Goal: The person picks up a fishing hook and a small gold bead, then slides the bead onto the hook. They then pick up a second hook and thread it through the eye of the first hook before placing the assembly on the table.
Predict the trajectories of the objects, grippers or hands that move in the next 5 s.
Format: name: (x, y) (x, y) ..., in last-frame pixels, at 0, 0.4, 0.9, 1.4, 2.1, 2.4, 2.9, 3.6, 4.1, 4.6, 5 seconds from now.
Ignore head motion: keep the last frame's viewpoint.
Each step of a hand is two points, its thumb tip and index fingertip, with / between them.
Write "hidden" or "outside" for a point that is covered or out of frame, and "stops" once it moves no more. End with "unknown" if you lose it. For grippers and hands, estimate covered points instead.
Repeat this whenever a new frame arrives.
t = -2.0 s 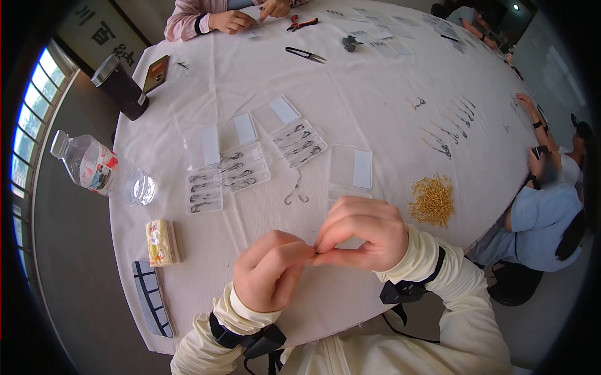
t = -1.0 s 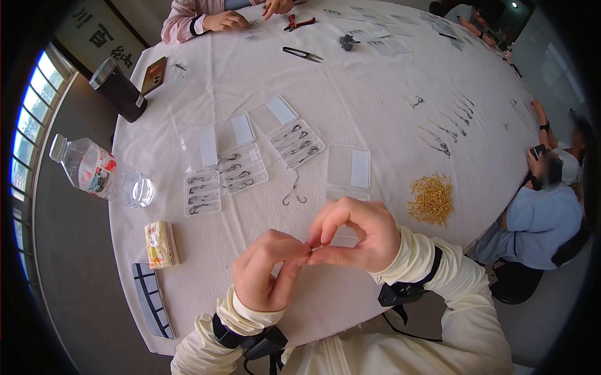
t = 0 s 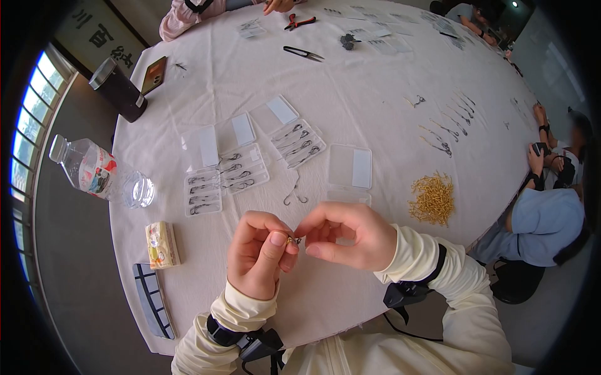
small gold bead: (289, 239) (288, 237) (289, 239) (289, 239) (293, 235) (296, 235) (310, 235) (309, 232) stops
dark fishing hook: (298, 241) (303, 238) (297, 239) (300, 243) (308, 232) (310, 232) (325, 223) (319, 225) (323, 215) (330, 207) (335, 204)
left hand: (278, 232)/(280, 230) (278, 231)/(278, 228) (279, 233)/(279, 229) (277, 233)/(281, 229) (280, 232)/(285, 227) (284, 232)/(290, 226) (301, 241)/(301, 230) (300, 237)/(307, 229) (291, 233)/(298, 228) (292, 234)/(297, 230) (296, 235)/(301, 231)
right hand: (311, 249)/(303, 237) (314, 244)/(312, 236) (320, 231)/(316, 226) (306, 249)/(304, 239) (321, 227)/(315, 223) (322, 225)/(327, 208) (333, 214)/(354, 199) (328, 216)/(346, 205) (333, 207)/(353, 198) (340, 198)/(360, 191) (344, 194)/(369, 185)

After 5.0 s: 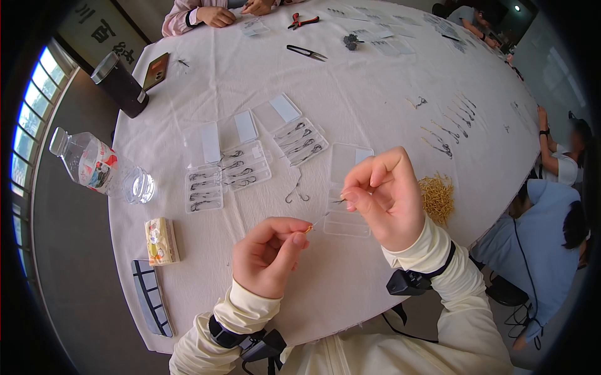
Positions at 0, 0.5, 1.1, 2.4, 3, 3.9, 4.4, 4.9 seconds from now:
small gold bead: (309, 229) (297, 224) (282, 219) (278, 213) (281, 215) (296, 222) stops
dark fishing hook: (338, 202) (330, 207) (303, 230) (287, 224) (286, 225) (298, 233) (300, 241) (294, 243)
dark fishing hook with cord: (298, 189) (298, 189) (298, 189) (298, 195) (300, 201) (305, 213) (306, 229) (306, 230)
left hand: (298, 233)/(303, 229) (288, 232)/(294, 226) (276, 217)/(277, 216) (275, 218)/(273, 215) (275, 218)/(275, 215) (289, 226)/(292, 221) stops
right hand: (348, 192)/(373, 183) (335, 200)/(364, 186) (315, 225)/(338, 211) (312, 186)/(305, 183) (327, 191)/(320, 189) (315, 218)/(317, 201) (315, 225)/(311, 203) (318, 225)/(307, 202)

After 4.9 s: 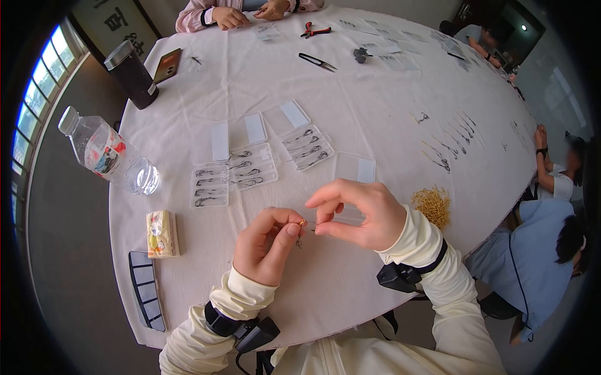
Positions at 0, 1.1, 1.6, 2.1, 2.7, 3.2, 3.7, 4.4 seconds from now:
left hand: (295, 226)/(300, 223) (300, 229)/(302, 226) (302, 235)/(302, 229) (301, 233)/(300, 228) (306, 238)/(304, 235) (302, 237)/(300, 237) (302, 236)/(298, 237) (300, 235)/(294, 237)
right hand: (323, 226)/(316, 203) (323, 226)/(319, 205) (317, 230)/(316, 223) (316, 226)/(315, 224) (310, 227)/(310, 224) (315, 231)/(317, 225) (312, 226)/(314, 220) (311, 225)/(315, 221)

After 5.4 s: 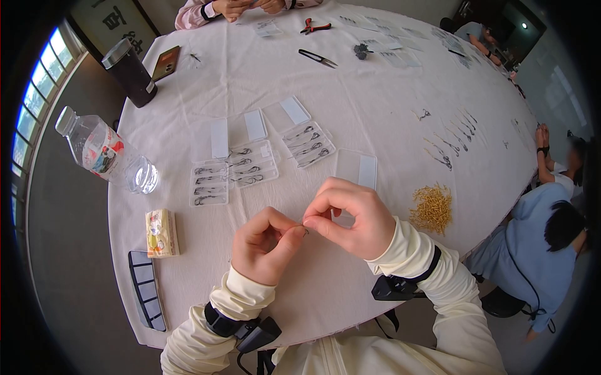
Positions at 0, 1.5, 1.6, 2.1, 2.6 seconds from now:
dark fishing hook with cord: (306, 232) (295, 233) (293, 232) (299, 223) (299, 222)
left hand: (299, 232)/(296, 234) (268, 219)/(274, 219) (268, 220)/(275, 220) (269, 219)/(279, 222) (292, 226)/(289, 228)
right hand: (311, 221)/(314, 219) (304, 238)/(303, 230) (303, 238)/(303, 230) (311, 222)/(314, 219) (307, 220)/(312, 215)

